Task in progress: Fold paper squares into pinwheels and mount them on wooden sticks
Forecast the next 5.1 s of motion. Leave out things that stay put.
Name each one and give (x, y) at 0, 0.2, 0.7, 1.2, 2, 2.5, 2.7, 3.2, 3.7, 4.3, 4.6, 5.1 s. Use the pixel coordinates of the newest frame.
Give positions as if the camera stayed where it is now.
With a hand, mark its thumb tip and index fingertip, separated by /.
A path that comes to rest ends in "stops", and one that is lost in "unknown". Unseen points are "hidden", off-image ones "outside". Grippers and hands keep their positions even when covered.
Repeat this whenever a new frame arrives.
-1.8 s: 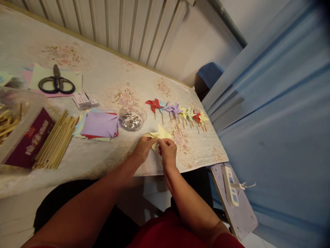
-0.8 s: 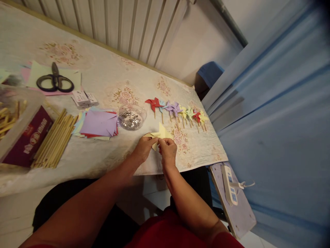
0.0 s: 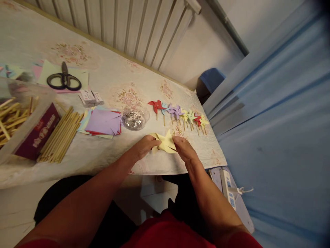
yellow paper pinwheel: (166, 143) (164, 145) (164, 146) (164, 143) (159, 135) stops
left hand: (163, 143)/(165, 141) (163, 146)/(165, 145) (162, 149)/(165, 147) (163, 142)/(163, 143) (160, 136)/(160, 138) (159, 138)/(159, 138) (159, 137)/(158, 137) (159, 137)/(157, 138) (160, 137)/(158, 139) stops
right hand: (173, 138)/(170, 142) (165, 143)/(165, 144) (163, 147)/(165, 146) (165, 144)/(166, 143) (160, 136)/(161, 136) (160, 136)/(162, 136) (168, 139)/(167, 139) (163, 146)/(160, 143) (163, 140)/(161, 143) (163, 139)/(162, 145) (162, 139)/(161, 144) (161, 139)/(160, 143)

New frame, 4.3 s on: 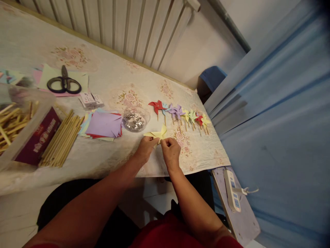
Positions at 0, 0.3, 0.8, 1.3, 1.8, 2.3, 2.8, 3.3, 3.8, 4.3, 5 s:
yellow paper pinwheel: (159, 136) (159, 136) (160, 136) (160, 136) (161, 137) (161, 139) (160, 139) (159, 139) (157, 142) (156, 141) (156, 138)
left hand: (162, 140)/(160, 142) (162, 139)/(160, 142) (162, 139)/(159, 142) (162, 139)/(161, 141) (161, 139)/(160, 141) (164, 142)/(163, 143) (163, 141)/(160, 143) (159, 141)/(158, 142) (159, 142)/(156, 142) (160, 140)/(157, 141) (155, 140)/(154, 141)
right hand: (164, 140)/(164, 146) (163, 140)/(163, 145) (163, 140)/(162, 144) (163, 140)/(162, 145) (166, 139)/(167, 141) (163, 141)/(165, 144) (161, 141)/(162, 143) (166, 122)/(166, 122) (136, 118)/(135, 120) (134, 119)/(133, 121) (168, 128)/(169, 129)

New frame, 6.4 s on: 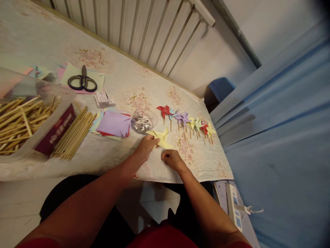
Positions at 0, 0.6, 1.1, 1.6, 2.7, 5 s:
small metal thumbtack: hidden hidden (170, 147) (162, 141) (162, 141) hidden
right hand: (164, 158)/(162, 160) (164, 159)/(163, 160) (171, 149)/(170, 151) (165, 141)/(163, 143) (164, 142)/(162, 144) (161, 141)/(162, 142)

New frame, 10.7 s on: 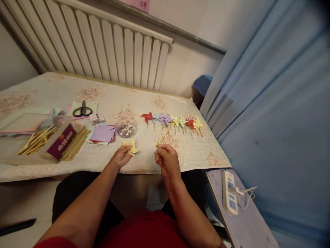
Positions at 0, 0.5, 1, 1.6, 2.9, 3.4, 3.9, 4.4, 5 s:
right hand: (158, 149)/(159, 147) (160, 150)/(161, 149) (160, 149)/(161, 150) (159, 148)/(160, 149) (159, 149)/(160, 152) stops

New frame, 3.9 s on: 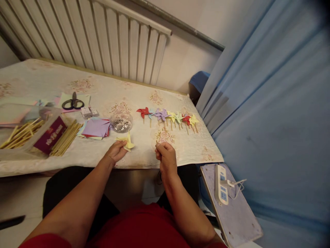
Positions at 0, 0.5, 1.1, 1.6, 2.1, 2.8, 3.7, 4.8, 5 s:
yellow paper pinwheel: (128, 143) (128, 143) (128, 143) (128, 143) (128, 144) (130, 144) (137, 153) (132, 155) (132, 156)
thin wooden stick: (157, 144) (155, 144) (155, 144) (155, 144) (155, 145) (154, 145) (143, 152) hidden hidden
left hand: (129, 142)/(128, 141) (129, 142)/(128, 140) (129, 142)/(129, 140) (129, 142)/(128, 140) (129, 142)/(128, 140) (131, 143)/(131, 142) (141, 152)/(137, 153) (138, 155)/(132, 155) (138, 155)/(132, 155)
right hand: (157, 144)/(159, 149) (156, 144)/(157, 148) (155, 145)/(157, 149) (156, 146)/(156, 147) (156, 145)/(157, 149) (154, 147)/(156, 147) (144, 154)/(145, 153) (137, 158)/(138, 157) (137, 159)/(138, 158)

